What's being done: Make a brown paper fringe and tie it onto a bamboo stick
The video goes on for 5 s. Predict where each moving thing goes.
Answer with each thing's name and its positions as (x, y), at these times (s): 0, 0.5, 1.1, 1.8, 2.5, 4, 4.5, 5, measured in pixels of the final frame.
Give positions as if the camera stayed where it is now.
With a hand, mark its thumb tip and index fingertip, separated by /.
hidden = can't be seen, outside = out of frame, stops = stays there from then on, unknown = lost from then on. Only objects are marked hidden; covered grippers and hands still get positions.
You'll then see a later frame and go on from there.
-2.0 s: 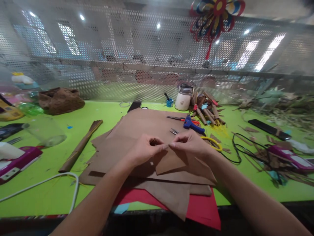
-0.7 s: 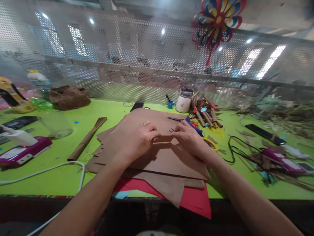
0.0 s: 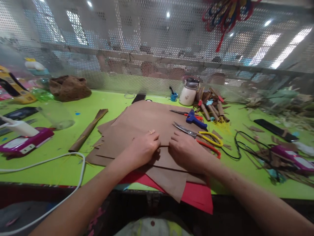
left hand: (158, 147)/(155, 151) (156, 150)/(155, 155) (156, 149)/(156, 153) (153, 148)/(153, 152) (156, 149)/(154, 152) (156, 155)/(152, 158) (151, 146)/(153, 151) (156, 144)/(155, 149)

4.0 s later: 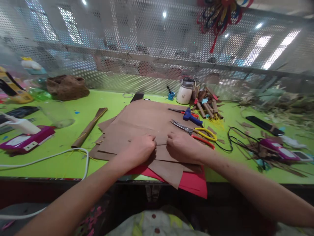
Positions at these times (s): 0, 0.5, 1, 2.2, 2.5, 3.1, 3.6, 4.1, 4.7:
left hand: (155, 149)/(151, 152) (150, 140)/(153, 145) (155, 140)/(154, 145) (155, 140)/(154, 145) (154, 140)/(152, 144) (153, 139)/(151, 144) (154, 139)/(151, 144) (163, 139)/(154, 145) (162, 141)/(159, 145)
right hand: (169, 147)/(173, 149) (172, 140)/(171, 143) (170, 141)/(170, 144) (172, 143)/(171, 146) (171, 144)/(173, 146) (171, 144)/(173, 147) (172, 145)/(173, 147) (173, 143)/(173, 146) (169, 141)/(166, 136)

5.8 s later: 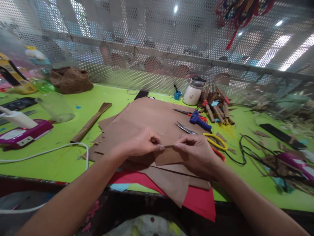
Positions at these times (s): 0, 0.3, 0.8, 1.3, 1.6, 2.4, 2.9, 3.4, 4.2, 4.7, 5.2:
small brown paper piece: (169, 155) (170, 156) (170, 150) (181, 157) (181, 160) (163, 150) (164, 150) (165, 151) (164, 152) (166, 154) (169, 153)
left hand: (165, 149)/(161, 153) (165, 149)/(158, 154) (161, 143)/(154, 148) (166, 145)/(163, 152) (171, 153)/(172, 157) (158, 143)/(157, 149) (160, 145)/(157, 149) (157, 146)/(158, 148) (166, 144)/(156, 152) (168, 145)/(164, 153) (167, 146)/(167, 152)
right hand: (175, 147)/(177, 150) (175, 145)/(176, 150) (179, 140)/(181, 145) (185, 148)/(176, 138) (183, 155)/(179, 154) (169, 147)/(167, 151) (173, 148)/(175, 153) (175, 152)/(174, 154) (179, 152)/(173, 152) (178, 150)/(172, 141) (175, 146)/(176, 150)

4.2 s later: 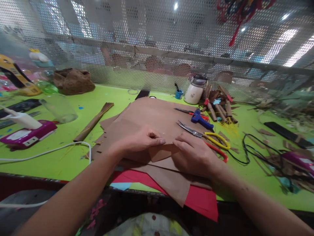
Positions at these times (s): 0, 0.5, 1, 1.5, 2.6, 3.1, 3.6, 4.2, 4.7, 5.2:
small brown paper piece: (165, 151) (167, 153) (170, 152) (171, 149) (170, 151) (164, 146) (164, 149) (165, 148) stops
left hand: (167, 143)/(157, 151) (169, 144)/(165, 152) (168, 146)/(168, 151) (163, 143)/(158, 149) (169, 136)/(169, 139) (162, 143)/(158, 147) (161, 144)/(160, 149) (157, 143)/(155, 148) (156, 143)/(153, 147) unknown
right hand: (181, 151)/(174, 151) (179, 149)/(173, 140) (176, 145)/(177, 149) (178, 139)/(177, 146) (176, 147)/(173, 150) (168, 146)/(166, 149) (167, 146)/(166, 149) (173, 148)/(175, 151) (176, 150)/(176, 152) (179, 149)/(179, 151)

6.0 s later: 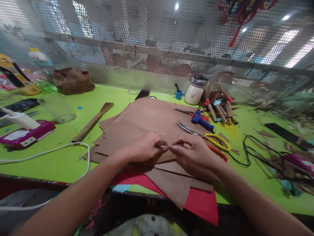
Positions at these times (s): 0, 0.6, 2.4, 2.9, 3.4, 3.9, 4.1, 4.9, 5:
small brown paper piece: (168, 154) (171, 150) (165, 147) stops
left hand: (169, 149)/(169, 153) (164, 147)/(160, 153) unknown
right hand: (175, 148)/(173, 149) (178, 145)/(183, 148) (168, 146)/(167, 151) (172, 147)/(173, 153) (171, 148)/(172, 151) (179, 151)/(179, 154) stops

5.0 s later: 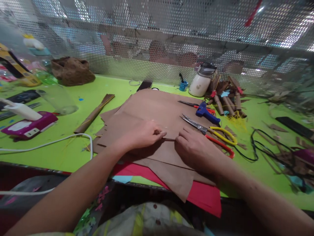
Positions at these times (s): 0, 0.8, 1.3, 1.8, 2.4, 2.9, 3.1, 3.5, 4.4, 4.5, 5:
small brown paper piece: (169, 141) (169, 147) (172, 149) (173, 149) (174, 146) (175, 146) (176, 142) (184, 147) (168, 140) stops
left hand: (163, 135)/(157, 142) (169, 144)/(167, 147) (168, 146)/(162, 151) (170, 145)/(167, 149) (167, 143)/(158, 148) (168, 140)/(155, 147) (168, 142)/(158, 148) (171, 144)/(159, 150) (166, 138)/(163, 142) (166, 139)/(160, 143) (164, 136)/(162, 142)
right hand: (181, 145)/(180, 148) (175, 144)/(175, 147) (179, 146)/(180, 151) (176, 147)/(177, 152) (182, 146)/(185, 151) (186, 141)/(187, 146) (185, 140)/(188, 143) (194, 134)/(185, 128) (174, 140)/(169, 143) stops

